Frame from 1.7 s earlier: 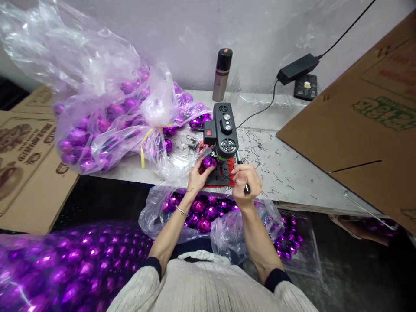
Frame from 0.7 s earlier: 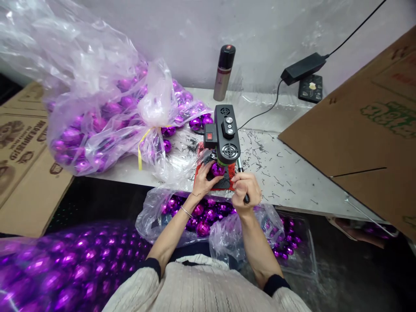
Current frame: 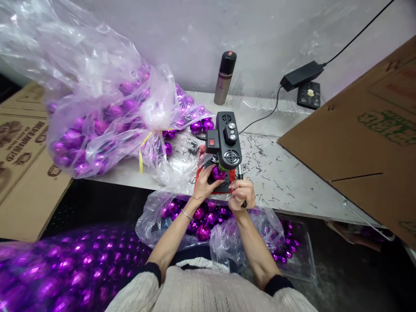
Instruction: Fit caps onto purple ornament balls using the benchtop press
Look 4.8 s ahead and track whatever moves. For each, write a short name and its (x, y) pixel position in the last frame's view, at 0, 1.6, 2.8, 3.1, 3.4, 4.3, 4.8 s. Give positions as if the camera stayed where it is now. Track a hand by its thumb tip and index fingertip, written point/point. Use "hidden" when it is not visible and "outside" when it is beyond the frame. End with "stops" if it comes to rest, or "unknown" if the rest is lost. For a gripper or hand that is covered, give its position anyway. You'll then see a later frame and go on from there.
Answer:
purple ornament ball: hidden (193, 133) (203, 172) (209, 170) (216, 171) stops
left hand: (224, 180)/(217, 166) (201, 133)/(195, 125) (210, 173)/(202, 164) (216, 175)/(207, 160) (222, 179)/(213, 163) stops
right hand: (239, 194)/(231, 194) (242, 185)/(235, 194) (242, 184)/(234, 191) (242, 184)/(234, 192) (242, 185)/(234, 192) (239, 191)/(231, 194) (242, 186)/(233, 193)

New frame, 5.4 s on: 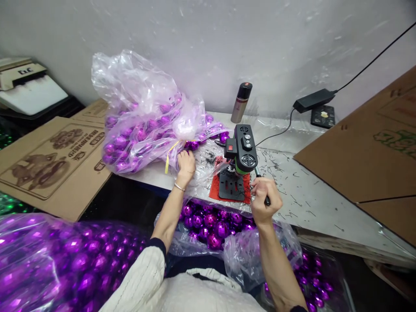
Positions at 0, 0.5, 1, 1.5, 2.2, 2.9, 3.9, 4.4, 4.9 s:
purple ornament ball: hidden (201, 156) (223, 177) (230, 180) (233, 182) (234, 181) (229, 194) hidden hidden
purple ornament ball: hidden hidden (199, 153) (199, 153) (199, 153) (199, 153) (199, 153) (199, 153) (213, 164)
black-handled press lever: (264, 192) (263, 192) (264, 192) (263, 193) (262, 196) (257, 198) (267, 192) (263, 194) (263, 194)
left hand: (192, 158)/(194, 153) (205, 160)/(202, 151) (227, 180)/(223, 169) (235, 187)/(231, 172) (237, 189)/(231, 174) (238, 190)/(232, 174) (232, 205)/(228, 185) (211, 182)/(210, 179) unknown
right hand: (260, 184)/(252, 194) (258, 185)/(251, 194) (258, 186)/(251, 193) (257, 187)/(250, 193) (256, 189)/(249, 195) (254, 195)/(246, 198) (262, 184)/(253, 192) (259, 187)/(251, 196) (258, 186)/(251, 195)

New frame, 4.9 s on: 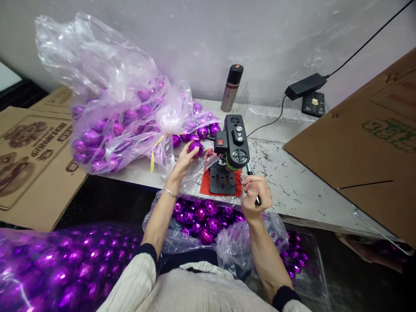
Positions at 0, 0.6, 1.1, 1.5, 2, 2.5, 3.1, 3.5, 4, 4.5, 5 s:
purple ornament ball: (202, 159) (221, 172) (225, 173) (226, 174) (226, 175) (225, 175) (215, 185) hidden hidden hidden hidden
purple ornament ball: (194, 138) (194, 138) (194, 138) (194, 138) (194, 138) (194, 138) (194, 138) (194, 138) (194, 140) (200, 161) (219, 171)
right hand: (250, 183)/(242, 192) (255, 177)/(245, 186) (254, 179)/(245, 189) (251, 182)/(243, 190) (245, 192)/(237, 194) (245, 192)/(237, 194) (255, 178)/(244, 188) (252, 182)/(241, 190) (249, 183)/(240, 191) (252, 180)/(242, 187) (254, 179)/(244, 186)

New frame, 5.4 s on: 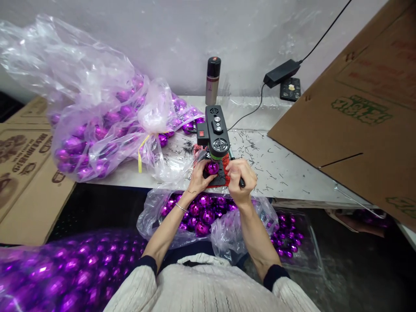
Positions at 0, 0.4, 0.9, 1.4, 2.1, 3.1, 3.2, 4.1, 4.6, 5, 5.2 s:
purple ornament ball: (188, 127) (188, 127) (188, 127) (188, 127) (188, 127) (188, 127) (188, 127) (190, 151) (191, 166) (203, 166) (207, 166)
black-handled press lever: (239, 174) (238, 175) (236, 179) (233, 181) (237, 176) (238, 176) (237, 176) (237, 179) (238, 176) stops
left hand: (216, 174)/(210, 161) (219, 174)/(213, 160) (218, 175)/(211, 160) (219, 175)/(211, 161) (219, 174)/(211, 159) (197, 210)/(196, 198) (196, 210)/(198, 203) unknown
right hand: (233, 167)/(225, 174) (232, 168)/(226, 176) (230, 175)/(224, 180) (230, 180)/(223, 183) (234, 170)/(227, 179) (235, 169)/(227, 178) (234, 170)/(227, 179) (231, 173)/(226, 181) (233, 168)/(226, 178) stops

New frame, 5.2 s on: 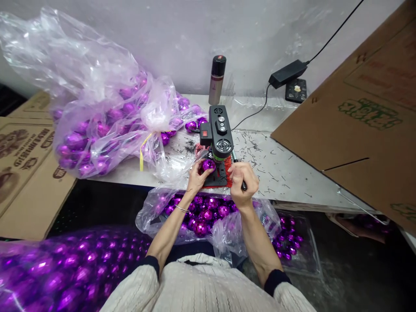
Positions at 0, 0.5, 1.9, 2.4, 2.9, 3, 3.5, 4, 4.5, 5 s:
purple ornament ball: (209, 166) (215, 168) (215, 167) (215, 167) (208, 192) (202, 208) hidden hidden hidden hidden
purple ornament ball: (190, 127) (190, 127) (190, 127) (190, 127) (190, 127) (190, 127) (190, 127) (193, 130) (201, 167) (213, 166)
black-handled press lever: (240, 177) (242, 176) (236, 183) (233, 183) (242, 177) stops
left hand: (213, 168)/(207, 160) (221, 173)/(214, 160) (221, 174)/(214, 161) (220, 174)/(214, 161) (213, 202)/(207, 182) (207, 214)/(204, 196) (189, 138)/(191, 131) (197, 128)/(193, 125) (203, 166)/(198, 160) (217, 173)/(209, 161)
right hand: (235, 170)/(229, 180) (236, 169)/(229, 178) (231, 181)/(226, 184) (229, 183)/(224, 185) (238, 168)/(231, 177) (236, 170)/(230, 179) stops

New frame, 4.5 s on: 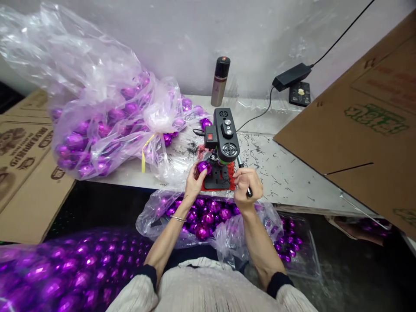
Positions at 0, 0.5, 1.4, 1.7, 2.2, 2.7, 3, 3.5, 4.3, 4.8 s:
purple ornament ball: (203, 169) (216, 169) (219, 171) (219, 171) (220, 171) (219, 170) (207, 209) hidden hidden hidden
purple ornament ball: hidden hidden hidden hidden hidden hidden hidden (170, 138) (186, 153) (186, 149)
left hand: (205, 168)/(200, 162) (220, 175)/(211, 163) (223, 177)/(216, 164) (224, 177)/(216, 165) (223, 177)/(216, 165) (223, 177)/(215, 164) (211, 215)/(207, 198) (175, 147)/(174, 138) (192, 154)/(184, 149) (192, 152)/(183, 143)
right hand: (240, 175)/(234, 185) (240, 177)/(234, 185) (239, 180)/(232, 185) (239, 184)/(231, 187) (238, 186)/(231, 188) (241, 175)/(235, 183) stops

